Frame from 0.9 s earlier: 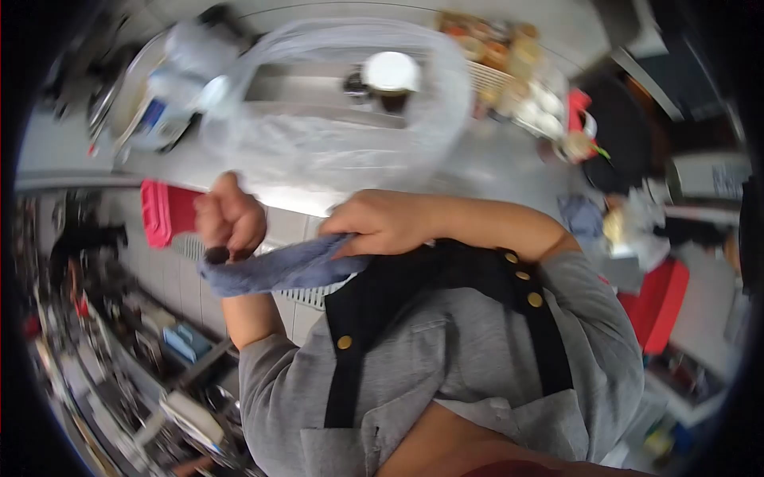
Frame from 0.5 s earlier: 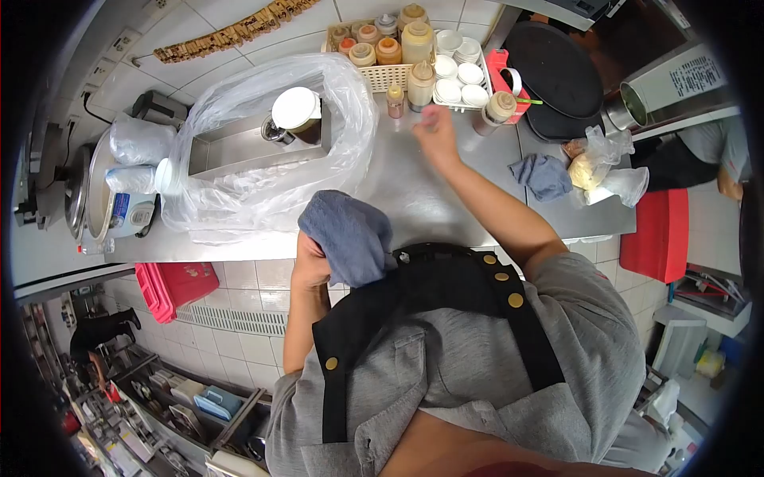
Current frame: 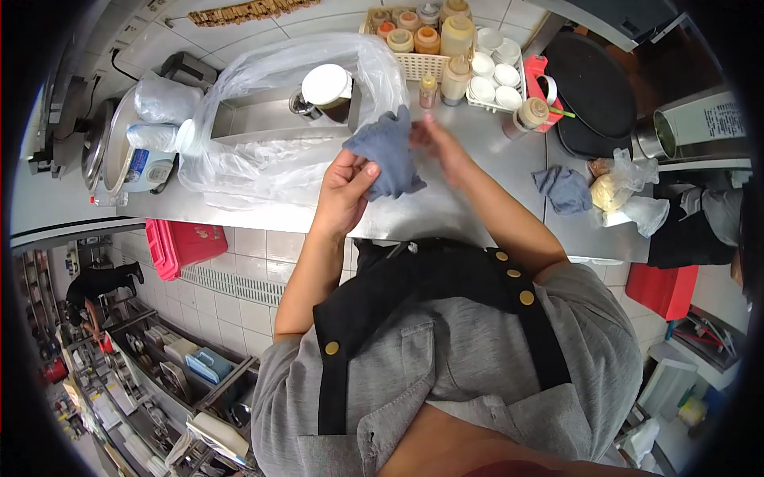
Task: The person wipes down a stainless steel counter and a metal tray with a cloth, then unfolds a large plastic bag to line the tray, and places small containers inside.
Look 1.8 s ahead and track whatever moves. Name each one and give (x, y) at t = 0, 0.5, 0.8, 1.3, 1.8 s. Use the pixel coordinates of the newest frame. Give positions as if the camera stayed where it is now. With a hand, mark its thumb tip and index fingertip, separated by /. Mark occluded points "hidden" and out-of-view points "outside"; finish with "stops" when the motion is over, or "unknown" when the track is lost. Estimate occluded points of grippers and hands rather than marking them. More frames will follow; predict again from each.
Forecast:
blue-gray cloth: (387, 153) (345, 169) (325, 202) (367, 191) (410, 183)
beige seasoning bottle: (455, 80) (455, 80) (456, 79) (451, 125) hidden
left hand: (373, 163)/(374, 136) (335, 175)/(328, 150) (361, 193)/(359, 168) (377, 207)/(375, 186) (435, 171)/(425, 157)
right hand: (421, 121)/(417, 124) (418, 123)/(382, 107) (436, 99)/(463, 81) (427, 130)/(458, 112) (427, 160)/(407, 152)

